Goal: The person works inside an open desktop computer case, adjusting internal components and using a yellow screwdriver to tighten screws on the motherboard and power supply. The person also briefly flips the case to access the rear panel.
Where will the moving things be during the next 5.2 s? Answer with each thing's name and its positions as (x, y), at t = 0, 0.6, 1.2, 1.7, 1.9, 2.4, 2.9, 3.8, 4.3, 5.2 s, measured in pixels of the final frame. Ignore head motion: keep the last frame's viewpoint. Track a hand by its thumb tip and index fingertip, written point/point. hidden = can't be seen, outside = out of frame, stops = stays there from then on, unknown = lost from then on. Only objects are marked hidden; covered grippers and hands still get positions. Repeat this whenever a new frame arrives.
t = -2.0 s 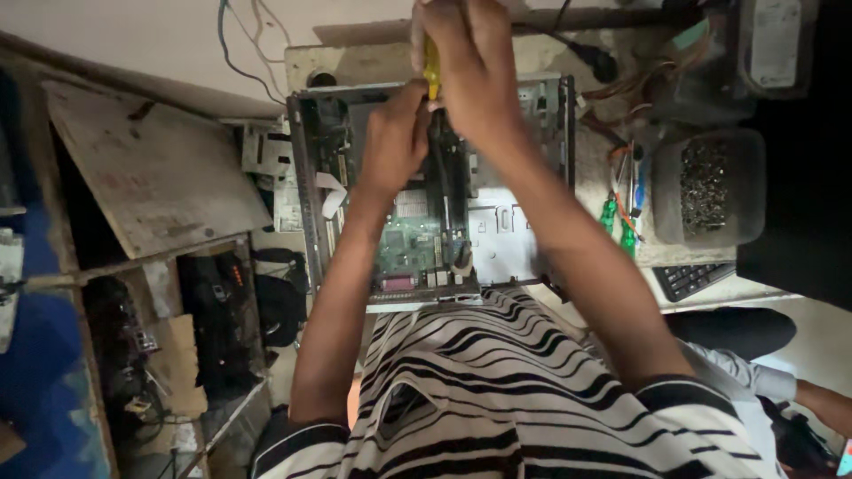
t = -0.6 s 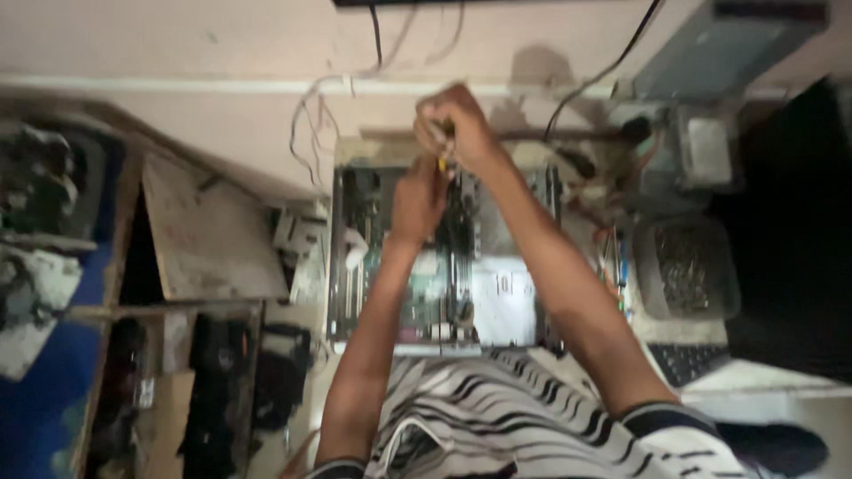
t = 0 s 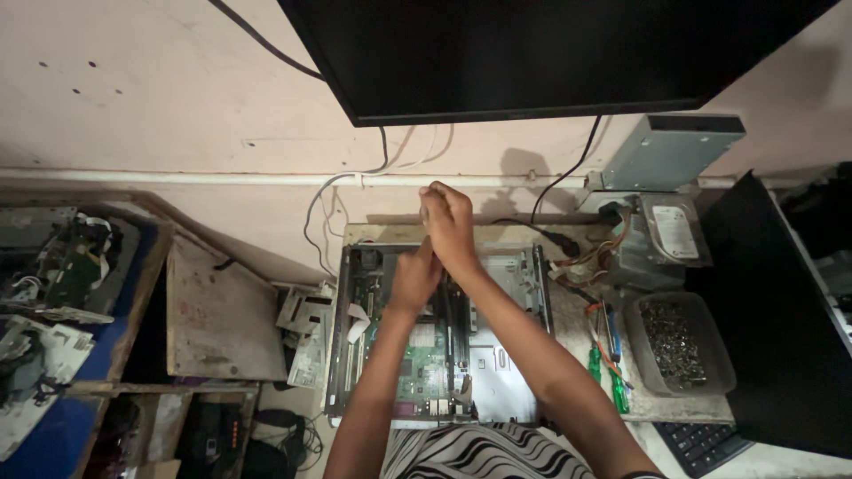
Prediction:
left hand: (439, 253)/(437, 242) (435, 242)/(432, 235) (447, 247)/(436, 231) (435, 245)/(435, 239) (435, 243)/(433, 236) (444, 251)/(438, 240) (436, 249)/(434, 238) (443, 252)/(437, 239) (448, 267)/(440, 249) (454, 263)/(449, 251)
right hand: (426, 194)/(430, 215) (415, 194)/(429, 211) (424, 187)/(423, 209) (424, 199)/(440, 210) (411, 194)/(412, 203) (417, 194)/(428, 212) (409, 196)/(410, 205) (420, 194)/(432, 212) (427, 204)/(432, 223) (433, 192)/(432, 205)

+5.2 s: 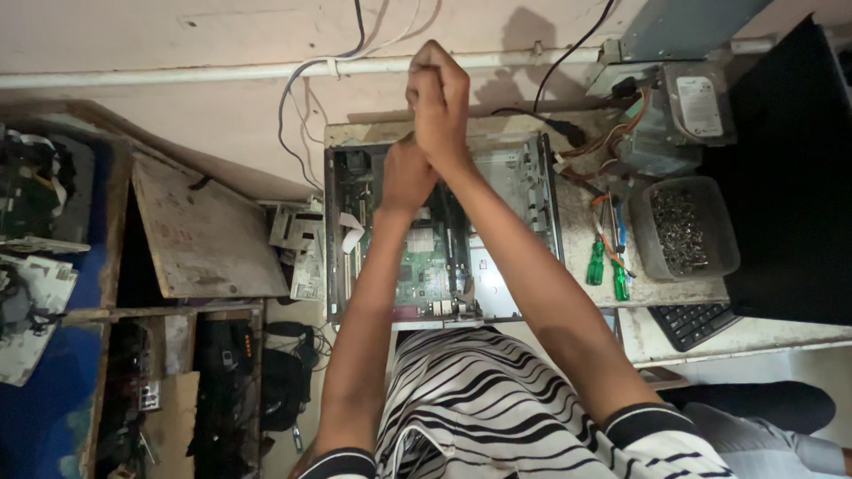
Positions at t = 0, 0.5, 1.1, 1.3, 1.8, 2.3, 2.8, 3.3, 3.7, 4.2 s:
left hand: (446, 157)/(440, 144) (435, 136)/(427, 130) (437, 144)/(435, 128) (433, 144)/(426, 132) (445, 154)/(437, 139) (435, 142)/(426, 132) (436, 145)/(427, 141) (435, 137)/(427, 127) (430, 154)/(428, 141) (439, 149)/(429, 142)
right hand: (418, 66)/(418, 83) (407, 71)/(404, 81) (411, 76)/(402, 77) (404, 81)/(398, 81) (427, 60)/(425, 85) (411, 50)/(418, 88) (401, 75)/(416, 95) (424, 43)/(422, 72) (403, 78)/(418, 101) (469, 49)/(439, 80)

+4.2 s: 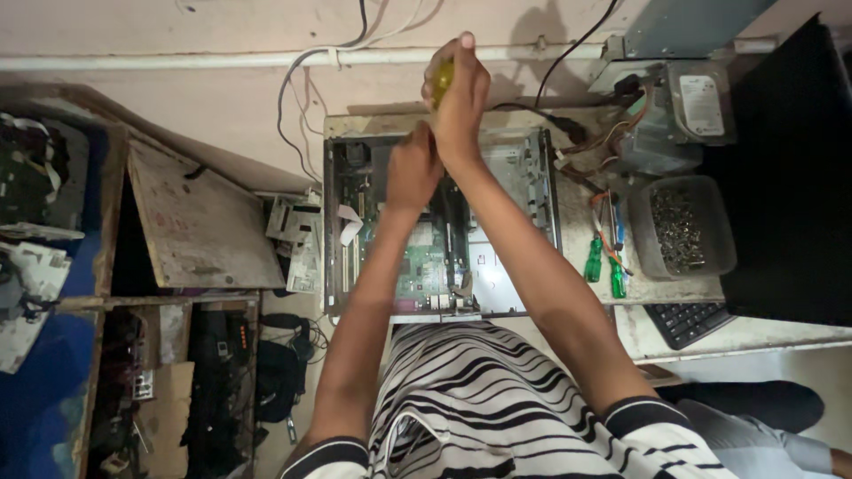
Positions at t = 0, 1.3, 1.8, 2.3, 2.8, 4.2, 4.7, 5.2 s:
yellow screwdriver: (438, 104) (457, 120) (461, 116) (457, 118) (458, 116) (443, 112) (435, 107) (431, 105)
left hand: (439, 143)/(429, 135) (484, 253)/(474, 233) stops
right hand: (472, 42)/(441, 73) (467, 36)/(466, 75) (471, 31)/(471, 75) (465, 37)/(465, 76) (466, 32)/(465, 75) (425, 59)/(448, 63) (424, 61)/(448, 41) (427, 63)/(428, 38)

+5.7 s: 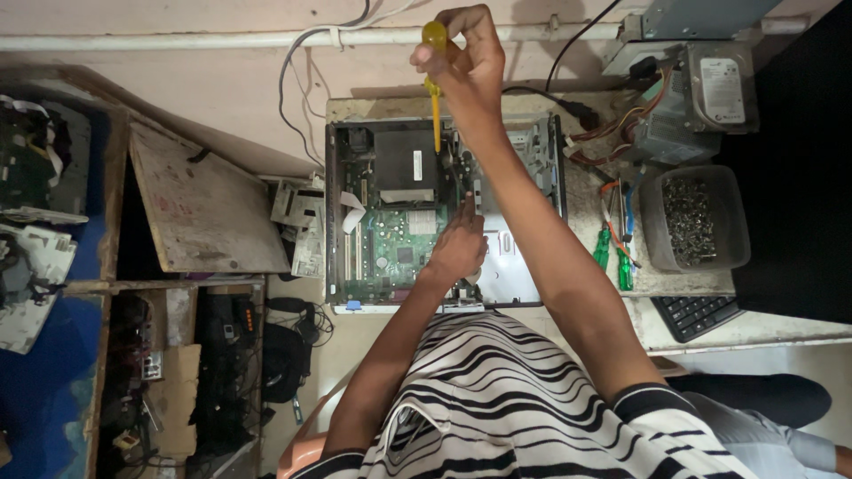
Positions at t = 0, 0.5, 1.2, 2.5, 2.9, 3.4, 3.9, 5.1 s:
yellow screwdriver: (435, 89) (441, 83) (450, 80) (456, 77) (456, 77) (456, 79) (441, 92) (434, 91)
right hand: (420, 48)/(445, 35) (444, 38)/(450, 11) (465, 27)/(447, 6) (477, 29)/(463, 10) (480, 27)/(467, 13) (478, 27)/(463, 9) (434, 47)/(446, 34) (424, 53)/(427, 26)

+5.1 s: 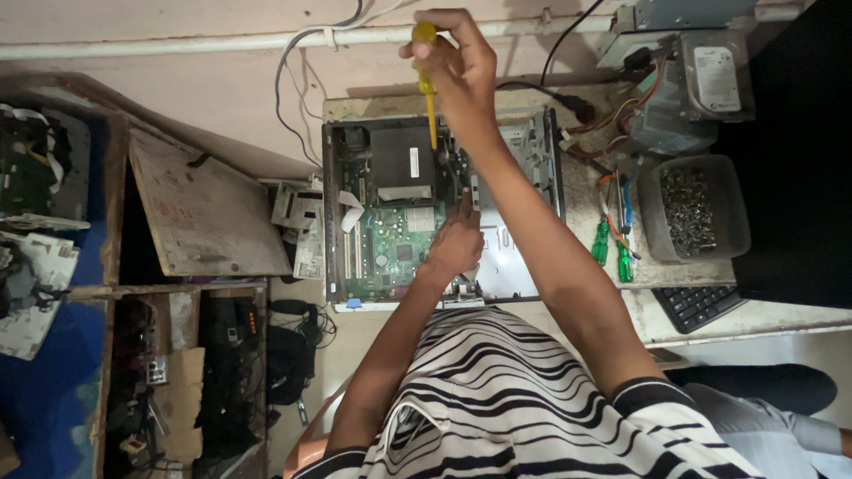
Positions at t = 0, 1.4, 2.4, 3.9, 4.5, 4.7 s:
yellow screwdriver: (427, 87) (440, 77) (448, 73) (462, 58) (397, 86) (383, 91)
left hand: (480, 237)/(473, 212) (479, 238)/(472, 209) (481, 238)/(474, 211) (486, 240)/(479, 215) (428, 234)/(419, 211) (434, 240)/(426, 216)
right hand: (416, 49)/(418, 22) (452, 30)/outside (455, 30)/(450, 0) outside outside/(425, 41) (403, 3)/(403, 48)

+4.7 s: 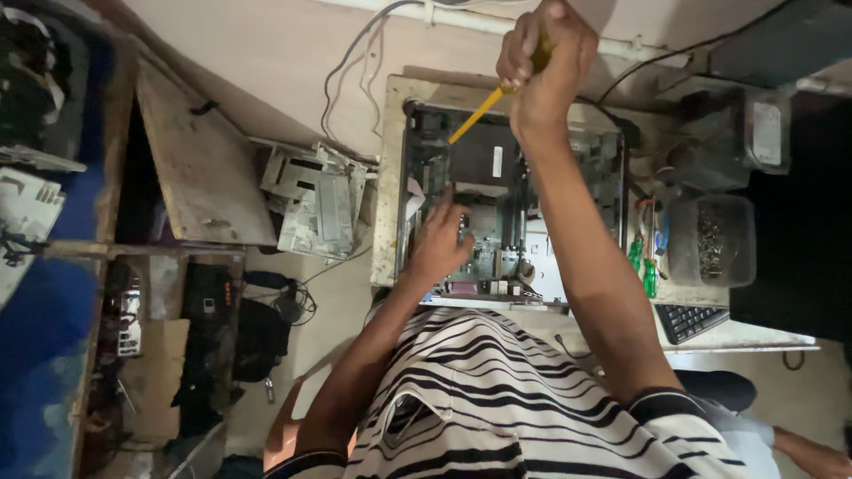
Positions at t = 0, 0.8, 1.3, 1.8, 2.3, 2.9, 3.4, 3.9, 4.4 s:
yellow screwdriver: (503, 89) (483, 99) (484, 102) (485, 109) (477, 113) (478, 96) (494, 116) (482, 96) (465, 111)
left hand: (470, 236)/(466, 211) (457, 143)/(454, 115) (462, 138)/(471, 127) (466, 136)/(477, 118) (450, 144)/(472, 118) (471, 136)/(464, 121) (477, 148)/(478, 129) (471, 132)/(469, 120) (456, 140)/(459, 131)
right hand: (561, 9)/(536, 51) (511, 23)/(503, 59) (513, 22)/(505, 62) (514, 41)/(507, 76) (497, 44)/(483, 64) (498, 40)/(486, 58) (529, 51)/(523, 95) (509, 30)/(491, 58) (485, 64)/(473, 67)

